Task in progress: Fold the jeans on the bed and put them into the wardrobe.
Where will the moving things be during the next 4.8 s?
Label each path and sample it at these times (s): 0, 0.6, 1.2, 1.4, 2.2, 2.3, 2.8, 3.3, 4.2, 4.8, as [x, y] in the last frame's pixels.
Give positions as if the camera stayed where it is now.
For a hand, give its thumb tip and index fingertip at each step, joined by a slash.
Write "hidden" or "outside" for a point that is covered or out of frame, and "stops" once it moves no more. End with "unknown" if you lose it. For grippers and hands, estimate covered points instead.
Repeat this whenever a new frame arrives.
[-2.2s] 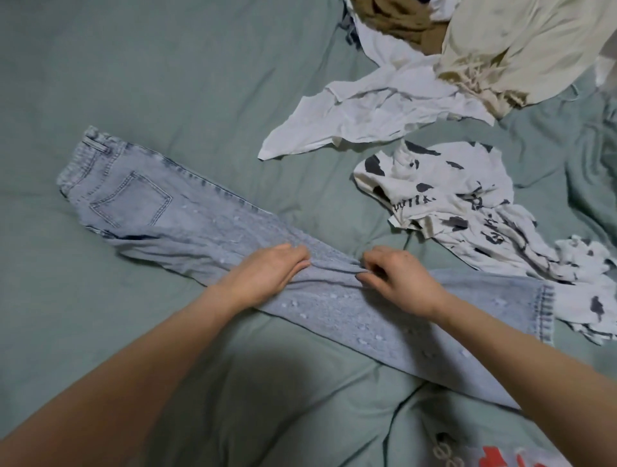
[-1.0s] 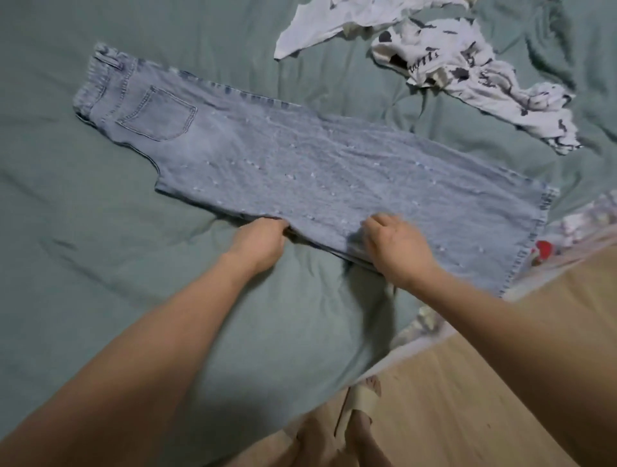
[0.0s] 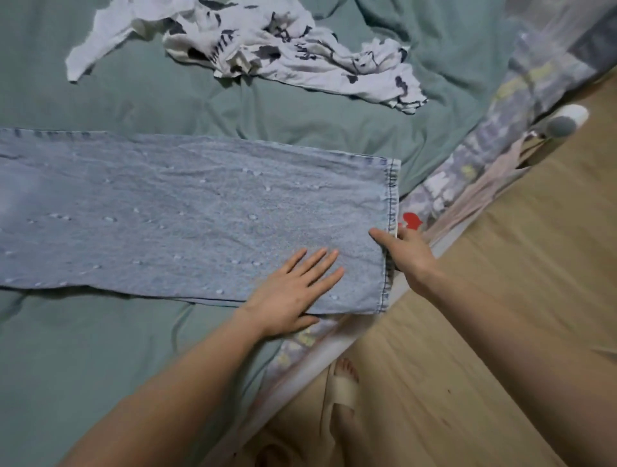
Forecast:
light blue jeans: [106, 212] [50, 172] outside outside outside outside [28, 197] outside outside [33, 228]
left hand: [318, 320]/[340, 264] [192, 106]/[211, 92] outside outside outside outside outside outside outside outside
right hand: [371, 230]/[369, 232] [299, 63]/[309, 54] outside outside outside outside outside outside [55, 215]/[17, 214] outside

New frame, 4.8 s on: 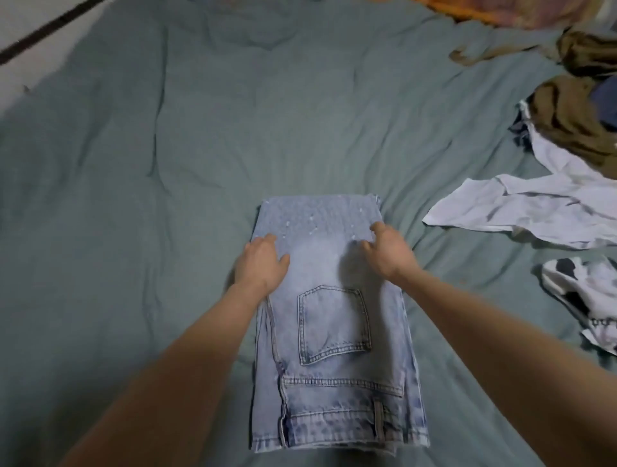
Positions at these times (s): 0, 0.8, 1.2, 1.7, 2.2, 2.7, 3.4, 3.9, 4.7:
light blue jeans: [330, 313] [330, 296] [327, 293] [324, 296] [326, 300] [327, 300] [338, 369] [329, 366] [335, 339]
left hand: [284, 252]/[271, 237] [276, 200]/[265, 207] [282, 202]/[268, 188] [325, 309]/[314, 280] [305, 457]/[321, 388] [311, 413]/[331, 376] [301, 398]/[312, 371] [340, 406]/[318, 367] [321, 276]/[305, 268]
right hand: [364, 240]/[372, 231] [370, 196]/[373, 202] [343, 217]/[354, 201] [338, 321]/[348, 293] [375, 453]/[369, 385] [380, 437]/[366, 389] [385, 394]/[376, 369] [359, 370]/[356, 342] [332, 279]/[346, 269]

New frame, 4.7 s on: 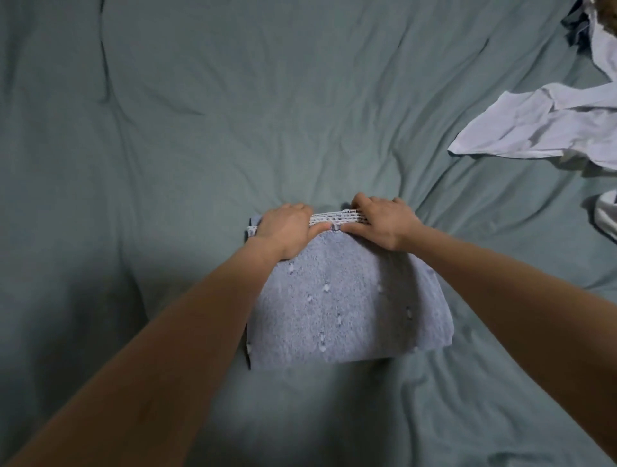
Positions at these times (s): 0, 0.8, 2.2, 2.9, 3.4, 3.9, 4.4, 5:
left hand: [329, 221]/[308, 212] [292, 263]/[247, 279] unknown
right hand: [341, 224]/[356, 211] [379, 256]/[418, 262] unknown

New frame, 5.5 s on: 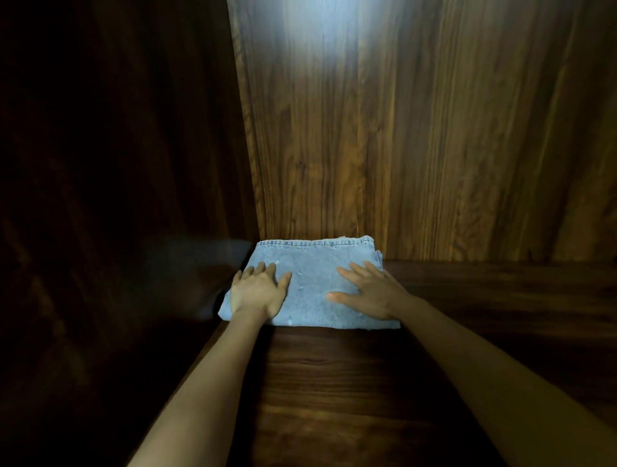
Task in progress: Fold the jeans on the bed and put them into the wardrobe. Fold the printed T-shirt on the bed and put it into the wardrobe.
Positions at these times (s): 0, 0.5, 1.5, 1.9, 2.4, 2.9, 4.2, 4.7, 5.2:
left hand: [287, 272]/[272, 262] [270, 320]/[263, 324] unknown
right hand: [328, 296]/[338, 267] [342, 300]/[341, 301] unknown

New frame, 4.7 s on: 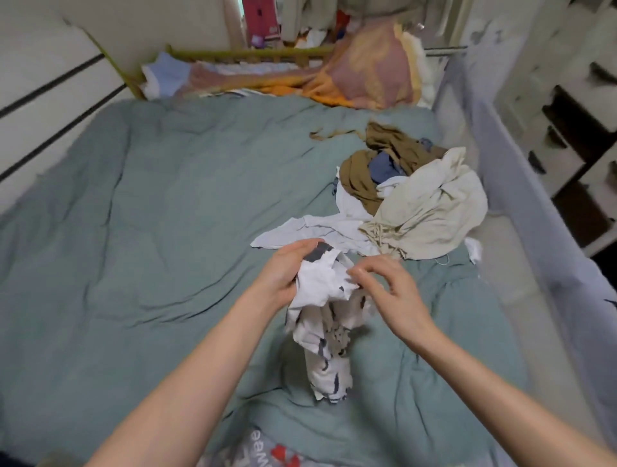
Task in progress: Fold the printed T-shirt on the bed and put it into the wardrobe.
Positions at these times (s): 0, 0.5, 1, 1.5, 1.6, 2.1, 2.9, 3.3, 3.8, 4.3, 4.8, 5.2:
white cow-print T-shirt: [326, 313] [321, 336] [319, 336] [317, 323] [323, 321] [355, 303] [358, 274] [375, 217] [376, 182] [368, 232] [356, 157] [366, 152]
left hand: [318, 248]/[326, 245] [310, 246]/[313, 251] [313, 271]/[315, 272] [314, 232]/[315, 242] [307, 233]/[306, 243] [312, 208]/[316, 218] [288, 188]/[292, 192] [267, 137]/[275, 123] [287, 85]/[297, 71] [296, 148]/[285, 153] [270, 47]/[277, 33] [282, 99]/[286, 98]
right hand: [351, 272]/[349, 281] [337, 263]/[341, 264] [344, 271]/[340, 276] [345, 306]/[355, 318] [361, 306]/[374, 316] [393, 294]/[408, 292] [455, 231]/[442, 228] [451, 105]/[456, 119] [506, 96]/[501, 91] [442, 158]/[473, 159] [483, 63]/[469, 55] [480, 116]/[475, 126]

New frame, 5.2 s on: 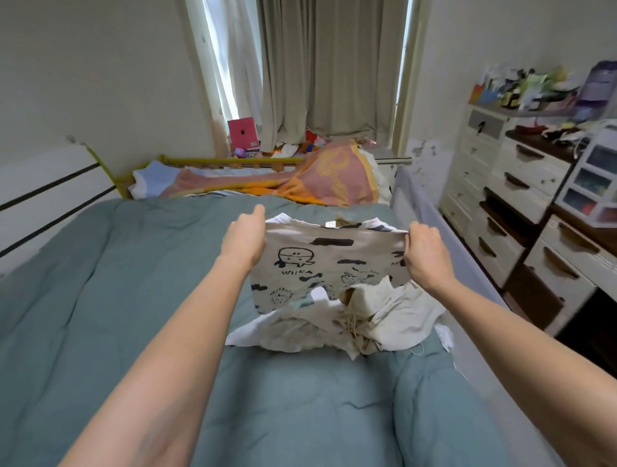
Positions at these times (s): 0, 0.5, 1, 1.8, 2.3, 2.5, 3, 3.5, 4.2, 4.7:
white cow-print T-shirt: [326, 262] [322, 377] outside [311, 464] [310, 419] [310, 411] [293, 392] [305, 408] [305, 414] [310, 408]
left hand: [253, 223]/[256, 222] [258, 407]/[259, 409] outside [237, 418]/[239, 422] [253, 359]/[252, 347] [259, 350]/[260, 340] [251, 333]/[249, 341] [276, 335]/[278, 330] [348, 352]/[345, 345] [368, 358]/[364, 352]
right hand: [413, 234]/[410, 242] [421, 412]/[422, 424] outside [329, 397]/[327, 405] [284, 348]/[284, 343] [277, 344]/[278, 339] [255, 330]/[255, 333] [292, 339]/[295, 345] [374, 362]/[370, 357] [377, 339]/[379, 342]

